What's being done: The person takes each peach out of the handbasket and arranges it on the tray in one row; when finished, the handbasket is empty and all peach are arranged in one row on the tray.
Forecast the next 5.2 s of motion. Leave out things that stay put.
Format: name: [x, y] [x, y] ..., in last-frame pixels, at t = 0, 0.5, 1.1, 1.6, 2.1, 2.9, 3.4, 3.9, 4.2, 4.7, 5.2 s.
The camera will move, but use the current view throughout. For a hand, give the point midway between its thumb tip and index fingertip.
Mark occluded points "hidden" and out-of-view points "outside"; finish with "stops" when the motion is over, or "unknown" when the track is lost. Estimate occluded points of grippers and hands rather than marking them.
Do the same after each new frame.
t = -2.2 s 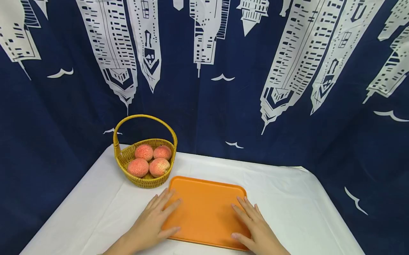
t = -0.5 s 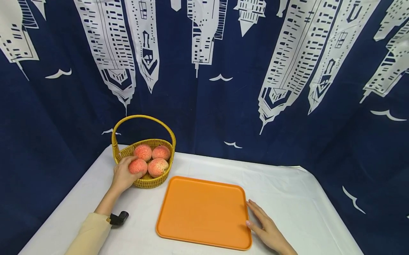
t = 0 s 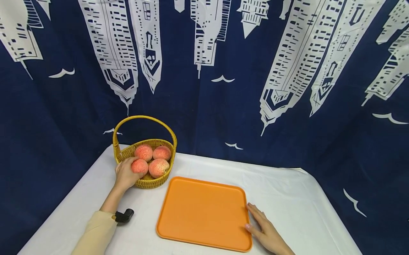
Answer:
pink peach: [139, 167] [139, 168] [139, 165] [153, 163] [197, 183] [232, 207] [233, 210] [234, 208] [234, 208] [236, 210] [238, 211]
left hand: [145, 165] [146, 165] [145, 162] [159, 160] [205, 180] [239, 204] [241, 207] [241, 206] [241, 207] [242, 208] [244, 209]

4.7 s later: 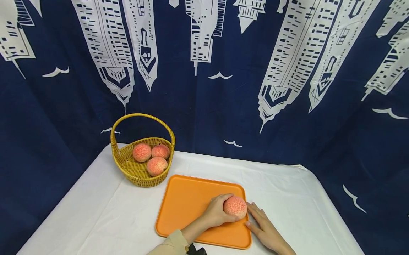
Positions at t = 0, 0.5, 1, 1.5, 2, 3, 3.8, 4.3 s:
left hand: [241, 206] [243, 207] [242, 204] [207, 176] [160, 156] [164, 162] stops

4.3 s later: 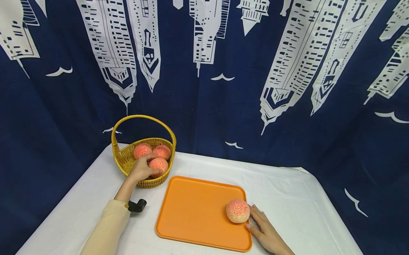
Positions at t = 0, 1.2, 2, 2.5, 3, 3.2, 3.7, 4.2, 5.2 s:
pink peach: [158, 167] [158, 165] [188, 178] [208, 193] [215, 203] [216, 204] stops
left hand: [164, 163] [163, 162] [195, 177] [216, 193] [223, 202] [223, 204] [224, 206] [225, 207] [217, 189]

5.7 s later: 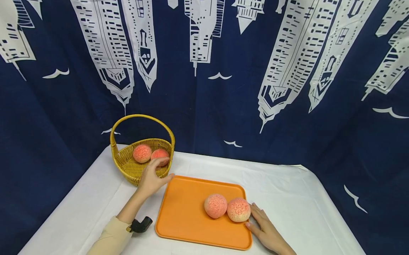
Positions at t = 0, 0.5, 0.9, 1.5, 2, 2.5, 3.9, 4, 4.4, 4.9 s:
pink peach: [142, 153] [142, 154] [143, 153] [143, 153] [141, 152] [141, 155] [190, 197] [191, 198] [194, 202] [194, 203]
left hand: [176, 168] [147, 151] [145, 149] [147, 150] [146, 149] [145, 153] [196, 197] [197, 198] [200, 201] [200, 202]

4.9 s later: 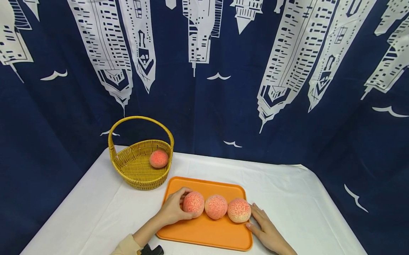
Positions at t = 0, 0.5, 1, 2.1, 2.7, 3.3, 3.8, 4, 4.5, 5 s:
left hand: [200, 203] [200, 202] [200, 202] [201, 203] [185, 181] [165, 156] stops

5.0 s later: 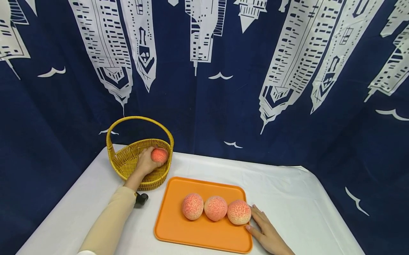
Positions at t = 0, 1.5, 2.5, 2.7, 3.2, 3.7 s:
pink peach: [160, 156] [167, 181] [172, 200] stops
left hand: [163, 155] [172, 180] [178, 199] stops

